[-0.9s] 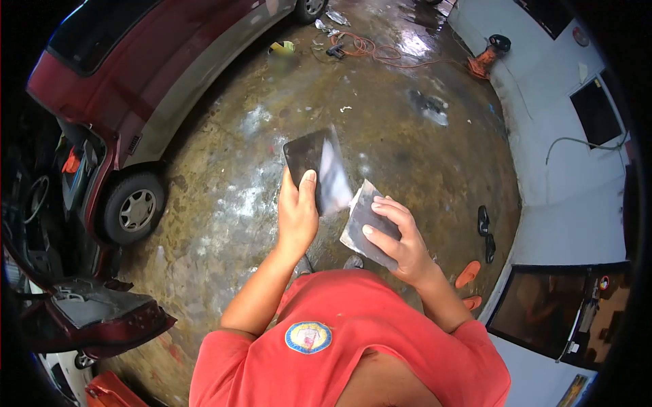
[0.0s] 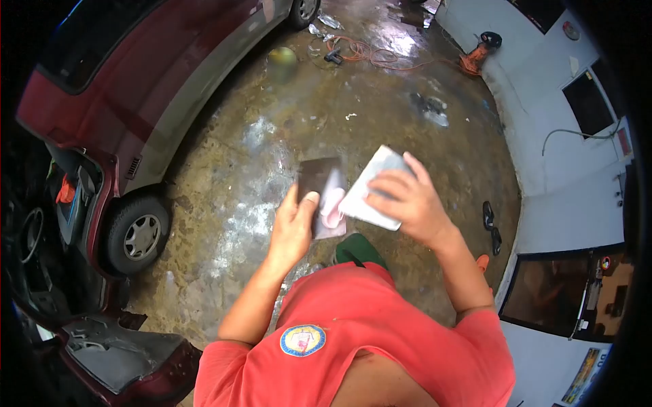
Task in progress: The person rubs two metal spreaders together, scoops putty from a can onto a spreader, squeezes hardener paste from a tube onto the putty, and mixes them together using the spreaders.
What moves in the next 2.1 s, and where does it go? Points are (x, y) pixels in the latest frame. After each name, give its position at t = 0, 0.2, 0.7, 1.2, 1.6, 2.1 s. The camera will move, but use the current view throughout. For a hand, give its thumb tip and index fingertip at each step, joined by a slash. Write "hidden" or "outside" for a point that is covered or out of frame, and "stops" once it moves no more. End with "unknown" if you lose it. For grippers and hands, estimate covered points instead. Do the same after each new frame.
large metal spreader: (322, 197) (315, 156) (292, 54) (310, 50) (298, 31) (286, 42)
small metal spreader: (376, 188) (343, 172) (338, 75) (341, 52) (354, 52) (308, 12)
left hand: (316, 195)/(319, 181) (310, 169)/(310, 153) (289, 56)/(287, 55) (302, 46)/(302, 48) (287, 23)/(294, 30) (284, 34)/(290, 40)
right hand: (383, 207)/(366, 198) (353, 191)/(336, 183) (341, 95)/(328, 77) (342, 67)/(334, 46) (359, 54)/(361, 51) (317, 7)/(321, 7)

